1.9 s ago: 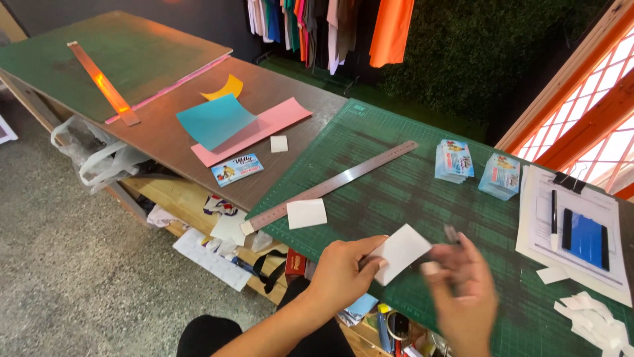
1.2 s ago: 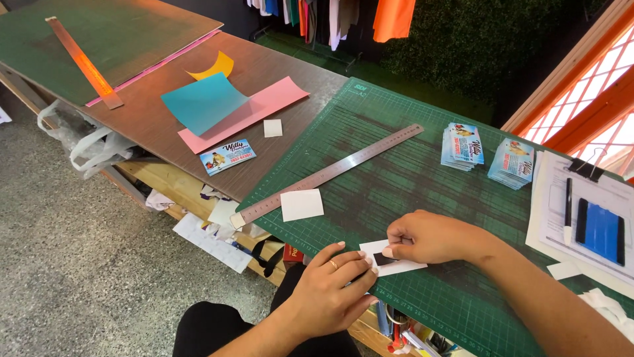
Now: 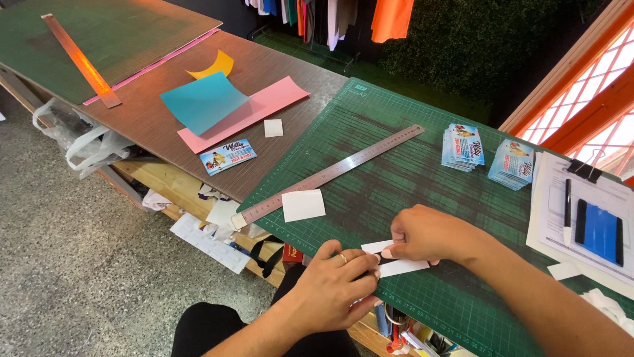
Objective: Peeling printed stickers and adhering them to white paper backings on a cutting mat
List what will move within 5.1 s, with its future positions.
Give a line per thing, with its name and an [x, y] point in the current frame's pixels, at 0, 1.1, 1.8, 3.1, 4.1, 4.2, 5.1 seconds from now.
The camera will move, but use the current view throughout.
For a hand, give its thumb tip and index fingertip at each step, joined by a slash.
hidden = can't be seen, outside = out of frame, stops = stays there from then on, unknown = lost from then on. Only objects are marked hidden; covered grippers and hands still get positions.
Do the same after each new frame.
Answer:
blue printed card with white back: [395, 259] [389, 279] [485, 135] [461, 146] stops
blue printed card with white back: [228, 156] [228, 156] [228, 156] [270, 160] [344, 288] stops
black magnet sheet with white backing: [303, 205] [303, 205] [303, 205] [303, 205] [310, 219] [308, 227] [281, 203]
left hand: [381, 298]/[371, 282] [376, 305]/[369, 251] [317, 227]/[312, 198] [264, 183]/[281, 137] [307, 214]/[311, 200] [311, 215]/[314, 204] [322, 225]/[326, 223]
right hand: [388, 252]/[406, 255] [411, 283]/[435, 270] [488, 149]/[488, 147] [349, 196]/[348, 175] [324, 214]/[322, 191] [322, 219]/[319, 203] [343, 218]/[337, 209]

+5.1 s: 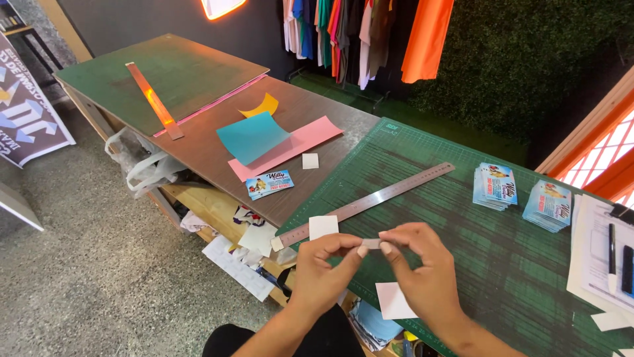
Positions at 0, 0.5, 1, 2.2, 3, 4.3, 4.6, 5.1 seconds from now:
blue printed card with white back: [395, 300] [395, 300] [395, 300] [395, 300] [436, 305] [407, 292] stops
black magnet strip: [371, 243] [374, 255] [377, 261] [464, 323] [426, 293] [404, 296] stops
left hand: [365, 248]/[368, 246] [376, 262]/[378, 254] [377, 271]/[377, 262] [447, 306]/[454, 313] [411, 325]/[403, 297] [378, 316]/[388, 311] [382, 316]/[385, 313] [384, 319]/[383, 314]
right hand: [384, 243]/[378, 235] [386, 254]/[379, 252] [386, 257]/[383, 261] outside [437, 281]/[443, 279] [409, 289]/[427, 285] [409, 291]/[427, 286] [410, 293]/[421, 283]

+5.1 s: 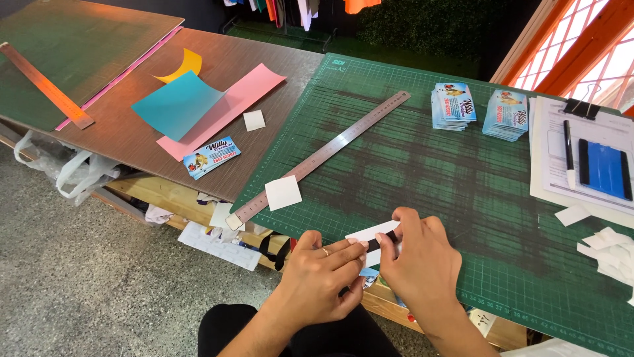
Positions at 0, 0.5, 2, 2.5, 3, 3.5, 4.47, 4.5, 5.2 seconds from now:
blue printed card with white back: [374, 243] [368, 247] [459, 101] [455, 106] stops
black magnet sheet with white backing: [283, 192] [283, 192] [287, 199] [279, 222] [290, 238] [281, 185] [270, 184] stops
black magnet strip: hidden hidden hidden hidden hidden [314, 212] [298, 228] [298, 228] [309, 207]
left hand: [360, 273]/[358, 267] [359, 274]/[358, 269] [292, 246]/[291, 215] [280, 238]/[285, 232] [291, 235]/[289, 232] [279, 168]/[283, 163] [309, 221]/[316, 224] [310, 222]/[317, 224] [319, 206]/[327, 195]
right hand: [384, 237]/[393, 224] [390, 254]/[379, 229] [466, 102]/[475, 96] [313, 214]/[308, 197] [301, 238]/[301, 235] [327, 225]/[322, 223] [328, 213]/[319, 216] [327, 214]/[320, 217] [338, 198]/[326, 200]

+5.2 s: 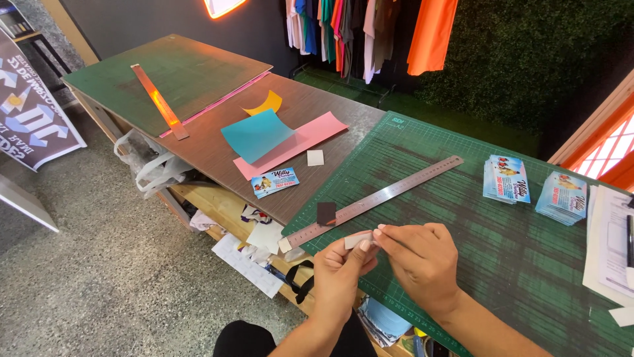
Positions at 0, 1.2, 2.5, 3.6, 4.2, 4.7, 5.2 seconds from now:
black magnet strip: [358, 240] [367, 252] [368, 247] [370, 252] [370, 260] [385, 253] [420, 255]
left hand: [366, 241]/[374, 233] [376, 249]/[360, 273] [386, 268]/[384, 264] [373, 281]/[378, 279] [369, 252]/[386, 267] [367, 237]/[374, 247] [402, 247]/[410, 252]
right hand: [386, 237]/[375, 236] [380, 244]/[371, 248] [381, 244]/[373, 244] [381, 251]/[376, 253] [383, 261]/[377, 258] [421, 287]/[409, 289] outside/[598, 273]

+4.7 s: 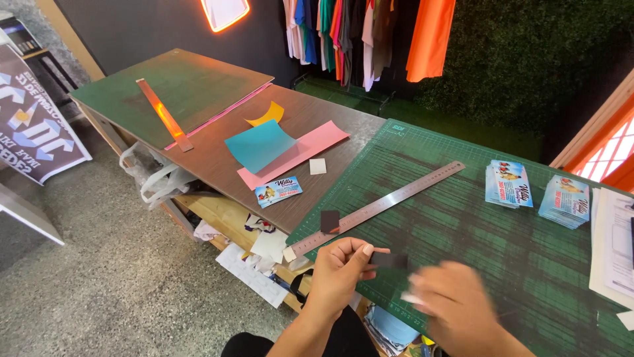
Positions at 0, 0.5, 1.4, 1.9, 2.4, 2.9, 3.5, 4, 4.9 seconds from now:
blue printed card with white back: [277, 190] [277, 190] [284, 189] [292, 186] [395, 226] [473, 291] [451, 277] [448, 278] [453, 281]
black magnet strip: [388, 260] [423, 261] [444, 233] [443, 238] [453, 208] [452, 238] [460, 290] [455, 289] [457, 284]
left hand: [370, 244]/[377, 254] [404, 253]/[413, 258] [283, 200]/[285, 185] [279, 196]/[285, 200] [394, 226]/[389, 220] [467, 344]/[457, 316] [477, 355]/[452, 306] stops
right hand: [426, 293]/[413, 296] outside/[601, 274] [465, 245]/[471, 222] [465, 248]/[470, 223] [446, 264]/[504, 213] [483, 288]/[511, 209] [466, 270]/[481, 254] [460, 271]/[476, 257] [448, 286]/[470, 272]

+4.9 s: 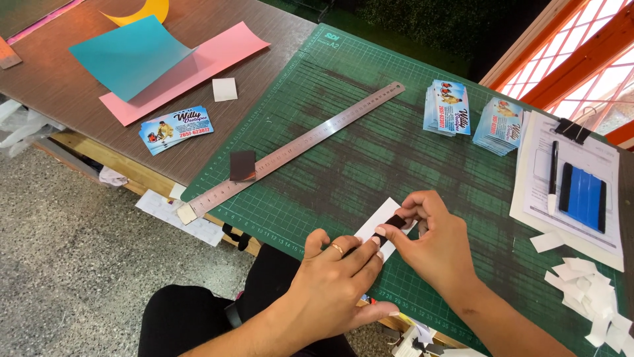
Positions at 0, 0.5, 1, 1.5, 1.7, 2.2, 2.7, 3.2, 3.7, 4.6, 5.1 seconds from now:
blue printed card with white back: [384, 229] [384, 230] [366, 260] [477, 118] [454, 105] stops
blue printed card with white back: [176, 128] [176, 128] [176, 128] [176, 128] [176, 128] [187, 123] [189, 122] [376, 220] [395, 248] stops
black magnet sheet with white backing: [243, 166] [243, 166] [243, 166] [243, 166] [243, 166] [243, 166] [243, 166] [243, 166] [263, 148] [400, 224] [394, 201]
white backing paper strip: hidden hidden hidden hidden hidden hidden hidden hidden hidden [394, 240] [422, 235]
left hand: [401, 310]/[376, 258] [402, 310]/[378, 258] [348, 278]/[345, 266] [346, 272]/[343, 275] [327, 281]/[326, 285] [187, 139]/[184, 118] [167, 143]/[180, 147] [309, 215]/[295, 177] [247, 148]/[259, 142] [410, 214]/[409, 201] [389, 180]/[385, 172]
right hand: [379, 230]/[402, 213] [385, 221]/[428, 193] [484, 183]/[465, 177] [495, 96]/[503, 74] [467, 88]/[479, 70] [440, 110]/[451, 90] [350, 221]/[346, 217] [396, 214]/[382, 194] [417, 214]/[407, 203] [417, 231]/[417, 216] [447, 245]/[437, 249]

